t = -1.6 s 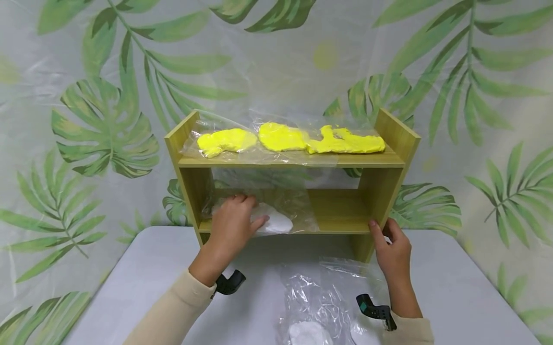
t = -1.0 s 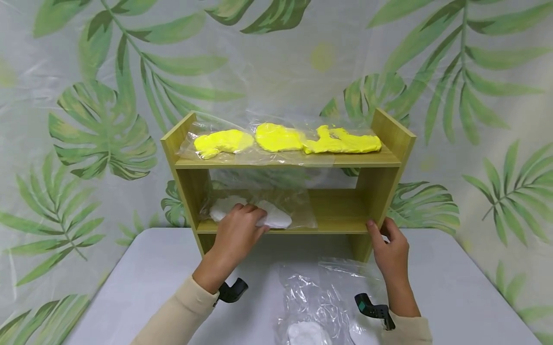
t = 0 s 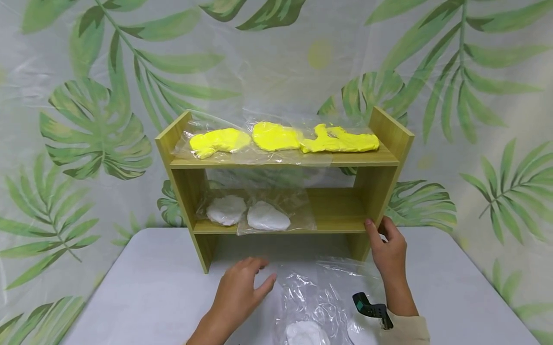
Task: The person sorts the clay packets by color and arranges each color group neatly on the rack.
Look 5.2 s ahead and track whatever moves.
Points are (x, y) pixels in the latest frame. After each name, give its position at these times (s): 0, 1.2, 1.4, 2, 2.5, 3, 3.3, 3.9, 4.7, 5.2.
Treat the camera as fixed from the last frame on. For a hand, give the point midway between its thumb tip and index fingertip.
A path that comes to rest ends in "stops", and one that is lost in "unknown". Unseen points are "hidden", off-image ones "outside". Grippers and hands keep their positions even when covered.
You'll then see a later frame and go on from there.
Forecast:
white clay in clear bag: (306, 333) (307, 332) (307, 334) (308, 334) (308, 334) (300, 327) (297, 318) (292, 305) (310, 325) (318, 312)
left hand: (276, 271) (294, 328) (296, 332) (299, 336) (303, 335) (299, 320) (297, 309) (293, 297) (307, 314) (313, 300)

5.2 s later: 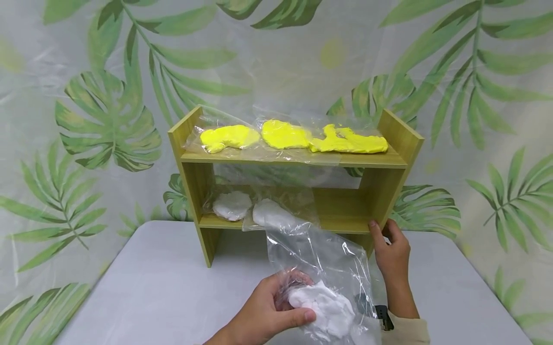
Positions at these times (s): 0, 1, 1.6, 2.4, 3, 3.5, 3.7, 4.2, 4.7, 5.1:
white clay in clear bag: (322, 309) (315, 218) (312, 203) (307, 206) stops
left hand: (317, 298) (313, 212) (312, 195) (308, 198) (299, 202) (293, 196) (292, 200) (299, 224) (315, 268) (325, 301)

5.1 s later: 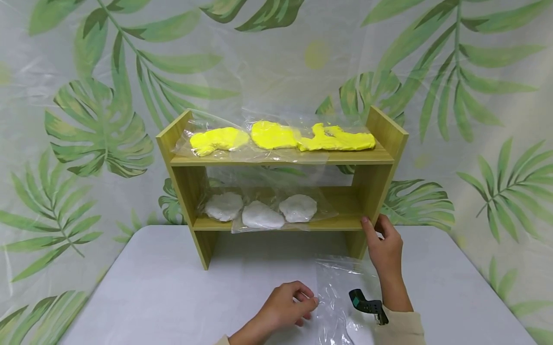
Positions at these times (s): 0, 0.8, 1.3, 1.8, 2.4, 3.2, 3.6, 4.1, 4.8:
white clay in clear bag: (359, 328) (359, 328) (359, 328) (346, 327) (351, 328) (329, 327) (312, 312) (324, 324) (329, 284)
left hand: (319, 298) (327, 317) (335, 325) (318, 321) (331, 317) (311, 311) (296, 299) (297, 312) (301, 278)

